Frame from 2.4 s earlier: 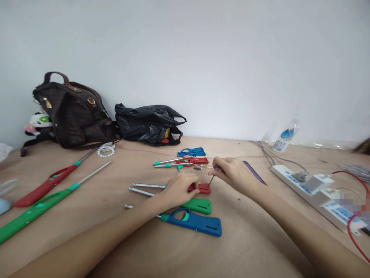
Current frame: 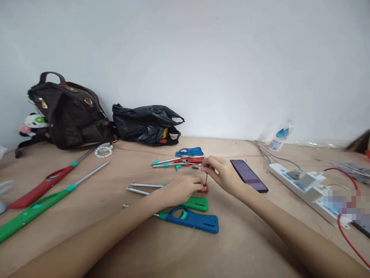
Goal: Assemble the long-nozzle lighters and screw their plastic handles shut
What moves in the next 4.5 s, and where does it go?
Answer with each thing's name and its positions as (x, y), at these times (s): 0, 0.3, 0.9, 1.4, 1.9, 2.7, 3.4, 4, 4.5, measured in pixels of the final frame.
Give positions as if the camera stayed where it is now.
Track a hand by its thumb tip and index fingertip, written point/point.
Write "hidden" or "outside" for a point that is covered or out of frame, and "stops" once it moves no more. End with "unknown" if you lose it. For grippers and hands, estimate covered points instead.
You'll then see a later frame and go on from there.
small red-handled screwdriver: (207, 173) (208, 173) (208, 171) (209, 171) (207, 176) (209, 170) (221, 155) (214, 165) hidden
right hand: (204, 168)/(202, 170) (208, 167)/(200, 167) (211, 164)/(200, 161) (208, 163)/(207, 165) (207, 167)/(204, 170) (208, 167)/(206, 172) (222, 151)/(221, 153) (220, 173)/(217, 173) (211, 164)/(208, 165)

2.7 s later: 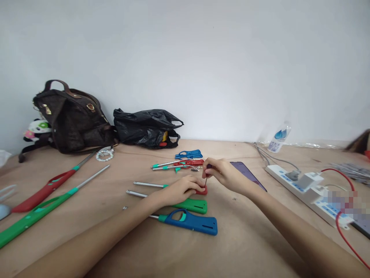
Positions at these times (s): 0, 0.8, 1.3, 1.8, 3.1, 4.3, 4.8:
small red-handled screwdriver: (208, 171) (220, 157) (214, 167) hidden hidden hidden hidden
red handle shell half: (191, 164) (191, 164) (191, 164) (191, 164) (187, 162) (196, 179) (198, 179)
left hand: (197, 190)/(208, 195) (195, 191)/(206, 192) (205, 241)/(201, 186) (209, 231)/(209, 190) (209, 233)/(210, 193) (169, 170)/(174, 168) (170, 168)/(174, 169)
right hand: (207, 169)/(204, 174) (220, 153)/(219, 155) (219, 175)/(216, 175) (211, 166)/(207, 167) (197, 164)/(197, 165) (207, 175)/(206, 175) (204, 166)/(203, 168)

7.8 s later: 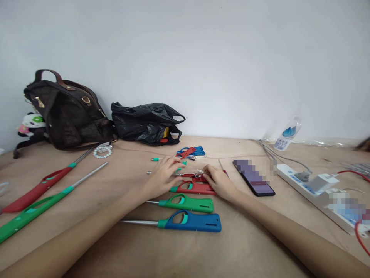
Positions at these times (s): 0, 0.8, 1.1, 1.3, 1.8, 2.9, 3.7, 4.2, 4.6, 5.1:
red long-nozzle lighter: (186, 188) (187, 194) (188, 196) stops
green long-nozzle lighter: (177, 203) (179, 210) (179, 212) (181, 214) (186, 212) stops
blue long-nozzle lighter: (178, 221) (189, 228) (190, 229) (191, 231) (188, 234) stops
left hand: (183, 180)/(187, 171) (213, 254)/(221, 208) (212, 256)/(221, 210) (215, 259)/(223, 211) (180, 175)/(184, 175) (174, 175)/(177, 178) (175, 174)/(178, 176) (177, 172)/(181, 174) (176, 173)/(177, 176) (175, 175)/(180, 179)

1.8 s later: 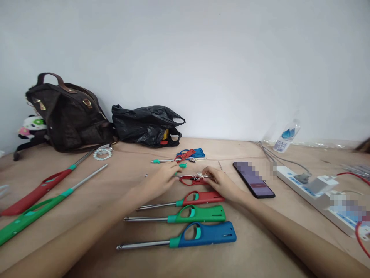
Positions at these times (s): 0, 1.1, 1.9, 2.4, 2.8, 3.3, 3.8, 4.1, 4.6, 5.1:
left hand: (180, 177)/(184, 177) (174, 177)/(177, 180) (175, 177)/(178, 179) (177, 174)/(181, 176) (175, 175)/(177, 178) (175, 178)/(180, 181) (174, 177)/(175, 181) (174, 177)/(175, 182) (182, 173)/(184, 176) (183, 176)/(189, 177)
right hand: (205, 179)/(203, 178) (205, 180)/(203, 179) (204, 179)/(198, 179) (204, 178)/(198, 181) (204, 179)/(199, 181) (204, 179)/(199, 182) (205, 179)/(199, 182) (204, 179)/(199, 181) (204, 179)/(197, 180) (204, 180)/(192, 178)

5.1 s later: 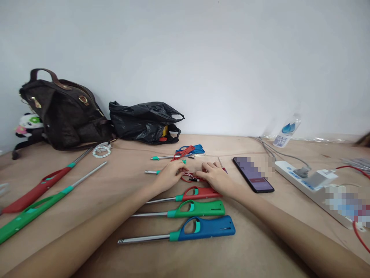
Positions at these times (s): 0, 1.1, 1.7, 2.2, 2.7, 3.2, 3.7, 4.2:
right hand: (203, 176)/(191, 174) (202, 177)/(192, 174) (203, 176)/(194, 176) (203, 177)/(193, 174) (203, 177)/(193, 175) (203, 176)/(195, 176) (197, 181)/(195, 177) (199, 176)/(199, 179)

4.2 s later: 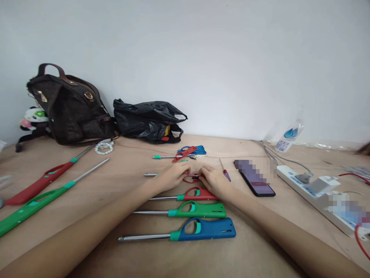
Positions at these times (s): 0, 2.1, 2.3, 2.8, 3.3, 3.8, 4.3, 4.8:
small teal trigger piece: hidden (180, 166) (178, 166) (178, 166) (187, 179) (188, 180) stops
left hand: (184, 172)/(187, 177) (182, 161)/(191, 163) (181, 160)/(185, 163) (177, 165)/(179, 170) (185, 181)/(181, 183) (188, 176)/(191, 177) (188, 176)/(194, 176) (186, 180)/(194, 176)

